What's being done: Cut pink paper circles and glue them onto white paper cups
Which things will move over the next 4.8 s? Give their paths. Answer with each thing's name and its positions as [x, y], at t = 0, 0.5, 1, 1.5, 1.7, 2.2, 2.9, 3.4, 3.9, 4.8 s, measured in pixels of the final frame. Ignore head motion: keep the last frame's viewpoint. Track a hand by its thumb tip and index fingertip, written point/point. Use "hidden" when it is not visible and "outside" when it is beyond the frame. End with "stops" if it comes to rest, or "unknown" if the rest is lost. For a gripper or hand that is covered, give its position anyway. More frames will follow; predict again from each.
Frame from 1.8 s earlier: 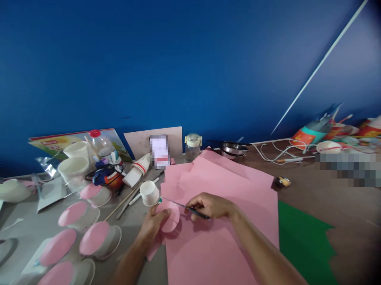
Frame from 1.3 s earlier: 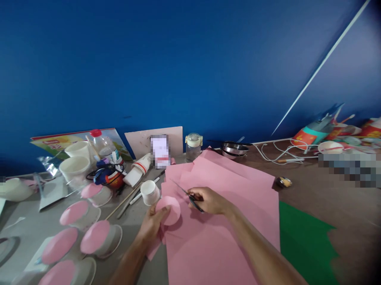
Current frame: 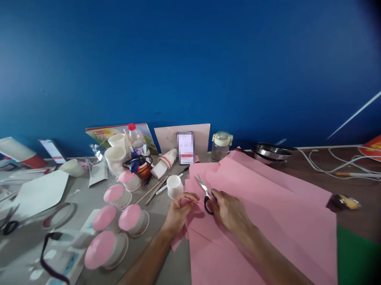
black-handled scissors: [208, 193] [205, 198] [207, 190] [207, 186] stops
pink paper circle: [190, 202] [193, 203] [192, 203] [193, 203] [193, 203] [193, 201] [196, 195] [199, 195] [198, 193] [199, 199]
right hand: [212, 200]/[212, 199] [211, 198]/[212, 200] [211, 198]/[208, 195] [212, 196]/[208, 190] [212, 196]/[208, 189] [204, 202]/[200, 196] [206, 198]/[206, 200] [208, 193]/[208, 194] [205, 197]/[208, 199] [204, 199]/[203, 204]

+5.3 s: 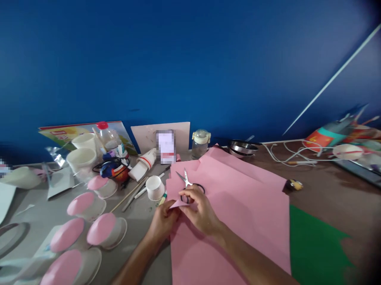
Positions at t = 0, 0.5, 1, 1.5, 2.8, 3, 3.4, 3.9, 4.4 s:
pink paper circle: [179, 203] [172, 210] [178, 224] [181, 218] [163, 184] [163, 187] [160, 187] [159, 186] [159, 181]
left hand: [184, 209]/[185, 212] [175, 218]/[175, 230] [177, 235]/[176, 248] [179, 230]/[184, 243] [163, 195]/[157, 181] [163, 196]/[157, 181] [161, 194]/[157, 180] [149, 190]/[150, 180] [144, 189]/[145, 185]
right hand: [183, 206]/[180, 198] [190, 207]/[178, 195] [188, 227]/[175, 209] [187, 226]/[178, 205] [160, 187]/[165, 177] [161, 186]/[164, 177] [160, 177]/[162, 181] [159, 175]/[157, 179] [162, 170]/[163, 174]

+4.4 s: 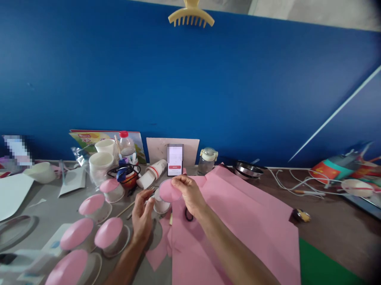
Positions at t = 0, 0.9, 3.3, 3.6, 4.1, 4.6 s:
pink paper circle: [169, 190] [161, 191] [197, 235] [200, 258] [207, 266] [210, 272]
large pink paper sheets: [234, 231] [234, 231] hidden [225, 221] [227, 226] [237, 240]
left hand: [152, 196]/[153, 192] [157, 196]/[155, 198] [190, 231]/[192, 234] [194, 251]/[199, 247] [201, 262]/[205, 260] [202, 265]/[210, 259]
right hand: [172, 180]/[172, 183] [174, 217]/[169, 219] unknown

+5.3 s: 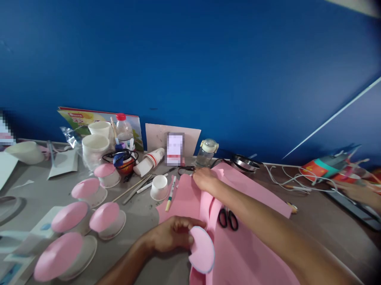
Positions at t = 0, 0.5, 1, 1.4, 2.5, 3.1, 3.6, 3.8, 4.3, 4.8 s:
pink paper circle: [202, 249] [199, 247] [178, 197] [190, 207] [188, 195] [191, 209] stops
pink and white glue tube: hidden hidden [218, 168] [183, 186] [199, 169] [206, 167] [212, 169] [213, 183] [206, 205] [206, 204]
left hand: [199, 244]/[206, 227] [197, 241]/[205, 227] [172, 202]/[172, 202] [184, 207]/[185, 204] [186, 202]/[182, 204] [187, 217]/[191, 218] [184, 217]/[190, 210] [184, 218]/[187, 218] [182, 217]/[187, 197] [179, 218]/[187, 195]
right hand: [198, 181]/[198, 181] [199, 174]/[198, 175] [225, 153]/[221, 159] [187, 177]/[186, 180] [210, 169]/[202, 167] [214, 168]/[209, 163] [217, 170]/[214, 166] [218, 183]/[215, 180] [207, 202]/[204, 203] [205, 206]/[203, 203]

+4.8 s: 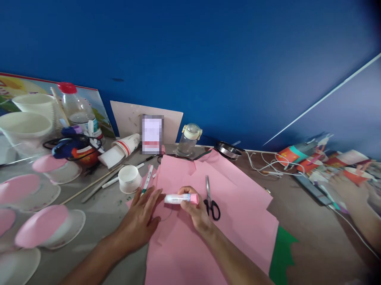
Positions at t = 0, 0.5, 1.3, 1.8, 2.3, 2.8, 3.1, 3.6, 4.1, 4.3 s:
pink and white glue tube: [182, 199] [181, 204] [179, 204] [181, 201] [178, 206] [180, 208] [178, 206] [180, 209] [177, 204] [179, 203]
right hand: [180, 201]/[179, 197] [177, 206]/[177, 203] [176, 207]/[174, 204] [178, 204]/[177, 202] [176, 210]/[175, 207] [176, 212]/[176, 210] [175, 210]/[174, 207] [176, 210]/[175, 208] [176, 209]/[174, 205] [176, 209]/[175, 205]

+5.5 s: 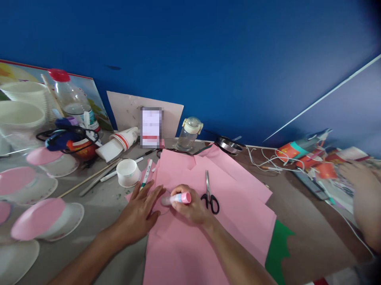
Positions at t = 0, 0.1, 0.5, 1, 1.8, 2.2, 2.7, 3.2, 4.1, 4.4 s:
pink and white glue tube: [176, 199] [177, 203] [178, 196] [179, 195] [177, 198] [184, 185] [190, 184] [184, 178] [189, 151] [174, 141]
left hand: [153, 208]/[165, 186] [154, 208]/[165, 186] [153, 208]/[165, 186] [153, 208]/[164, 188] [153, 208]/[165, 188] [152, 208]/[164, 188] [152, 200]/[160, 186] [155, 201]/[159, 191] [153, 201]/[158, 194] [152, 202]/[156, 201]
right hand: [174, 202]/[173, 198] [174, 204]/[173, 201] [174, 201]/[173, 197] [175, 200]/[173, 198] [174, 201]/[173, 199] [190, 183]/[187, 179] [182, 192]/[183, 174] [183, 191]/[179, 172] [183, 156]/[183, 148] [172, 143]/[171, 140]

